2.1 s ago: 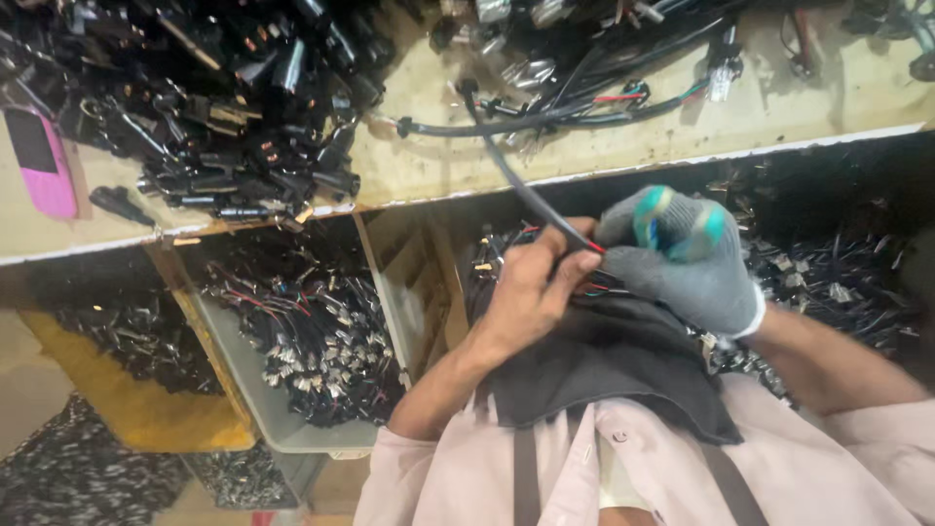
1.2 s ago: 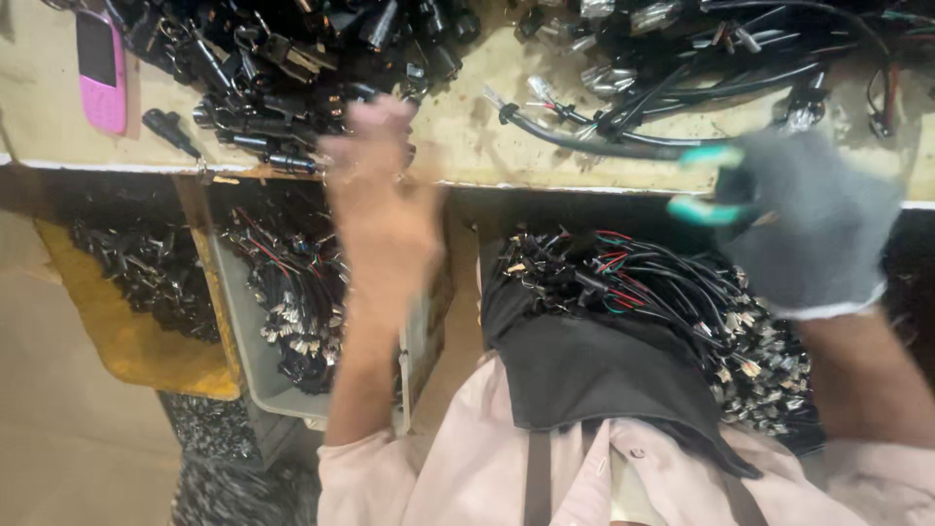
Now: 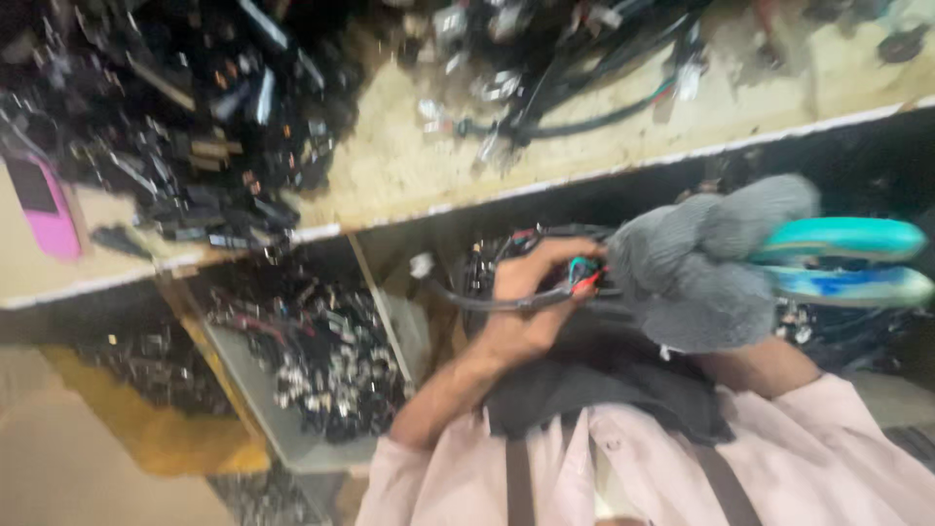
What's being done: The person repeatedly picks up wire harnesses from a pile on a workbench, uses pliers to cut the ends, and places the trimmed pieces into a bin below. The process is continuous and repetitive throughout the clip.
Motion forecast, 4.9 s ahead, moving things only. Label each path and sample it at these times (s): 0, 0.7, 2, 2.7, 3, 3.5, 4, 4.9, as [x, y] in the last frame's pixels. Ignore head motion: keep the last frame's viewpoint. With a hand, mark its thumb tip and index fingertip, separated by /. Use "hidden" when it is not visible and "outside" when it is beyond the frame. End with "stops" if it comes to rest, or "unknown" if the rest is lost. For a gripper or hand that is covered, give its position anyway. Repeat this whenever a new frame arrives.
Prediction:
teal-handled pliers: [811, 263] [668, 150] [888, 238] [724, 167] [694, 128] [746, 59] [713, 89] [755, 210]
black wire harness: [570, 129] [546, 144] [542, 165] [564, 200] [546, 180] [507, 311] [507, 311] hidden
black ignition lock barrel: hidden hidden [573, 267] [571, 318] [560, 311] [483, 331] [483, 331] hidden
black ignition lock barrel: hidden hidden hidden hidden hidden hidden [294, 279] [569, 242]
left hand: [586, 280]/[591, 250] [333, 93]/[349, 51] [574, 260]/[592, 238] [545, 301]/[578, 297] [515, 291]/[541, 238] [379, 266]/[371, 251] [322, 272]/[279, 261] [590, 244]/[593, 214]
right hand: [687, 279]/[702, 268] [671, 161]/[669, 129] [684, 233]/[695, 225] [660, 241]/[656, 237] [627, 160]/[630, 160] [726, 72]/[725, 51] [708, 102]/[728, 85] [651, 240]/[662, 226]

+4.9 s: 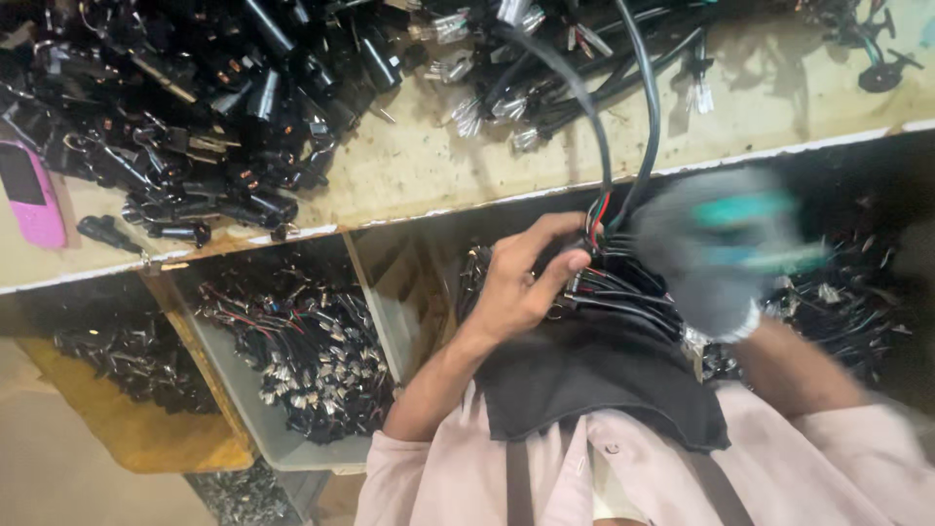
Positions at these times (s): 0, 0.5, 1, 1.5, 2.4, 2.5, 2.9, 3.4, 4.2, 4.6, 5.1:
teal-handled pliers: [745, 234] [814, 194] [607, 186] [633, 172] [676, 149] [656, 177] [682, 140] [704, 137] [600, 314] [712, 269] [786, 63]
black wire harness: [587, 110] [547, 174] [634, 301] [630, 323] hidden hidden hidden hidden hidden hidden hidden
black wire harness: hidden hidden hidden hidden [582, 114] [576, 127] [577, 109] [584, 105] [545, 144] [549, 146] [625, 244]
black ignition lock barrel: [564, 256] [564, 290] [546, 311] [530, 329] hidden hidden hidden hidden hidden hidden hidden
black ignition lock barrel: hidden hidden hidden hidden [540, 269] [537, 268] [538, 250] [562, 243] [567, 266] [578, 266] hidden
left hand: [585, 259]/[588, 229] [581, 297]/[580, 265] [563, 323]/[590, 287] [394, 101]/[407, 68] [539, 262]/[547, 243] [555, 263]/[559, 265] [546, 242]/[557, 236] [577, 249]/[590, 225] [585, 262]/[603, 251] [596, 272]/[600, 246] [555, 293]/[593, 244]
right hand: [644, 257]/[655, 244] [676, 238]/[673, 219] [619, 179]/[629, 150] unknown

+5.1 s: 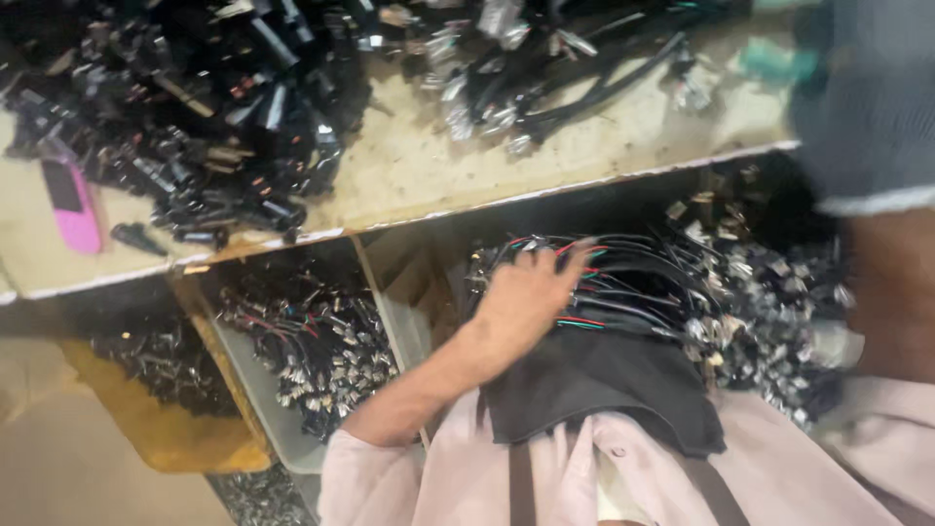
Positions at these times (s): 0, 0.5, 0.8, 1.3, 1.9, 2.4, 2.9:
teal-handled pliers: [777, 58] [671, 144] [696, 142] [683, 327] [704, 287] [834, 234] outside
black wire harness: hidden [626, 65] [631, 62] [614, 141] [564, 168] [557, 172] hidden
bundle of black wire harnesses: hidden hidden hidden hidden hidden [612, 12] [559, 16]
black ignition lock barrel: hidden hidden hidden [581, 249] [582, 272] [572, 289] hidden
left hand: [559, 296]/[596, 246] [346, 15]/outside [356, 9]/outside [594, 272]/[594, 223] [607, 284]/[602, 239] [598, 303]/[591, 263] [533, 287]/[555, 237]
right hand: [771, 64]/[785, 45] [674, 150]/[701, 139] [685, 156]/[723, 131] [623, 286]/[627, 276] [661, 239]/[661, 239] [654, 249]/[651, 234] outside

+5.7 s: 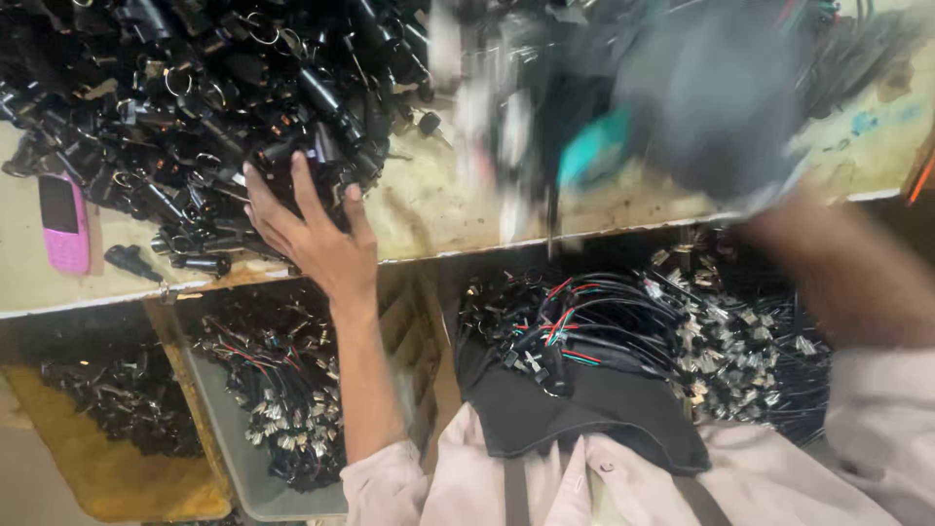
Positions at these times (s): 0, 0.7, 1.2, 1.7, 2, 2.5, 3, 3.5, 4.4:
teal-handled pliers: [596, 146] [521, 139] [889, 172] [621, 243] [568, 241] [640, 289] [668, 190] [572, 225] [770, 267]
bundle of black wire harnesses: [614, 88] [570, 105] [573, 127] stops
black wire harness: hidden hidden hidden [542, 160] [507, 179] [487, 210] hidden hidden hidden
black wire harness: hidden hidden hidden hidden hidden hidden hidden [526, 156] [491, 225]
black ignition lock barrel: hidden hidden [337, 50] [520, 194] [529, 278] [536, 298] hidden hidden hidden
left hand: [355, 186]/[295, 158] [363, 58]/[400, 19] [357, 73]/[363, 64] [541, 208]/[533, 184] [537, 282]/[548, 262] [557, 299]/[556, 273] [562, 347]/[582, 293] [338, 140]/[356, 121] [560, 308]/[562, 282]
right hand: [615, 103]/[632, 102] [558, 119]/[563, 100] [669, 165]/[689, 115] [630, 212]/[635, 189] [593, 229]/[591, 212] [599, 291]/[600, 286] [620, 200]/[628, 169] [595, 230]/[596, 215] [642, 275]/[652, 303]

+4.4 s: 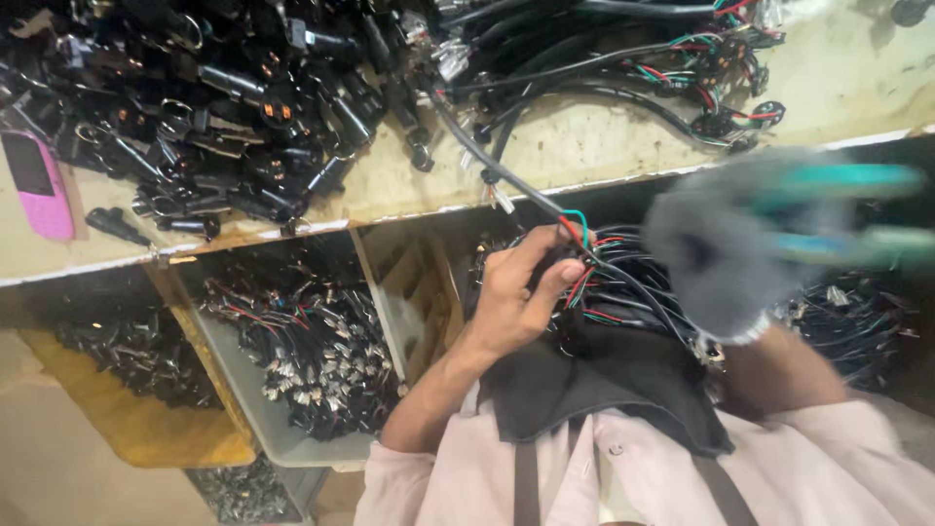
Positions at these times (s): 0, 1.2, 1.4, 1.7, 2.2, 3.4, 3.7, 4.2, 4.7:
teal-handled pliers: [825, 213] [634, 228] [623, 211] [579, 172] [815, 118] [844, 246] [730, 188] [681, 199] [771, 198]
black wire harness: hidden [547, 157] [543, 162] [537, 139] [587, 108] [522, 209] hidden hidden hidden
black ignition lock barrel: hidden hidden hidden [467, 223] [448, 261] [572, 303] hidden hidden hidden
left hand: [576, 264]/[578, 236] [430, 83]/[373, 55] [430, 124]/[389, 86] [410, 167]/[448, 153] [407, 250]/[456, 218] [606, 320]/[605, 267] [533, 309]/[569, 256] [375, 125]/[379, 76] [564, 274]/[573, 227]
right hand: [670, 225]/[680, 257] [652, 175]/[657, 159] [645, 193]/[638, 180] [616, 165]/[610, 140] [717, 156]/[730, 146] [709, 289]/[712, 273] [727, 202]/[738, 166] [690, 187]/[695, 168] [676, 197]/[690, 203]

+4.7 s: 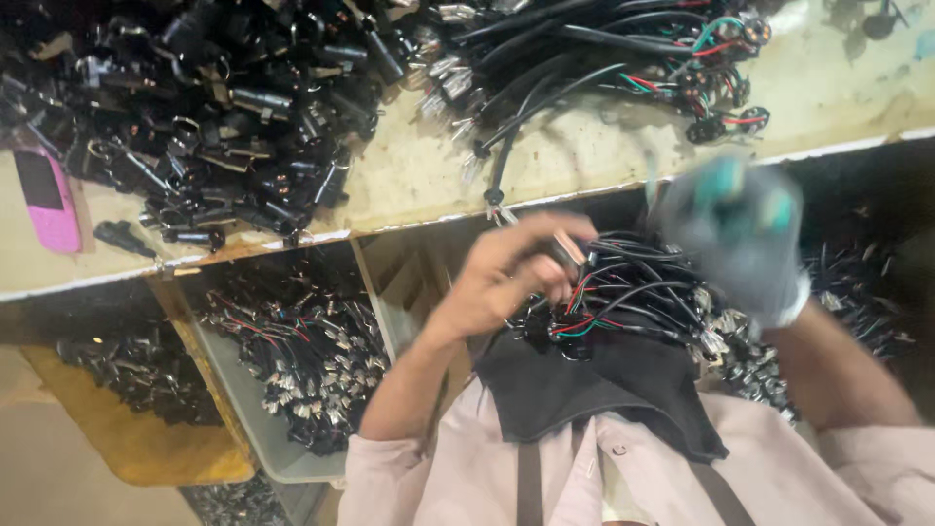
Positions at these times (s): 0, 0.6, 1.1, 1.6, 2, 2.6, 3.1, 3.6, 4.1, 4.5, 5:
teal-handled pliers: [742, 197] [608, 330] [621, 351] [812, 257] [606, 121] [600, 210] [564, 160] [516, 165] [576, 148] [639, 209] [581, 323]
black wire harness: [581, 109] [569, 127] [568, 147] [566, 151] [584, 229] hidden hidden hidden hidden hidden hidden
black wire harness: hidden hidden hidden hidden hidden [545, 143] [497, 151] [451, 160] [479, 155] [539, 157] [484, 208]
black ignition lock barrel: [562, 254] [572, 270] [573, 279] [563, 287] hidden hidden hidden hidden hidden hidden hidden
black ignition lock barrel: hidden hidden hidden hidden hidden hidden [494, 235] [453, 203] [481, 199] [484, 216] [541, 262]
left hand: [555, 275]/[561, 231] [585, 279]/[592, 240] [590, 288]/[596, 255] [583, 307]/[590, 269] [630, 395]/[641, 339] [373, 153]/[396, 114] [504, 247]/[512, 200] [467, 197]/[463, 178] [496, 194]/[494, 171] [502, 209]/[504, 183] [572, 259]/[585, 234]
right hand: [656, 199]/[669, 205] [628, 303]/[610, 282] [621, 319]/[600, 295] [669, 268]/[668, 254] [559, 123]/[564, 107] [617, 179]/[612, 163] [578, 142]/[571, 116] [536, 143]/[527, 129] [593, 119]/[586, 101] [663, 191]/[652, 167] [594, 284]/[569, 246]

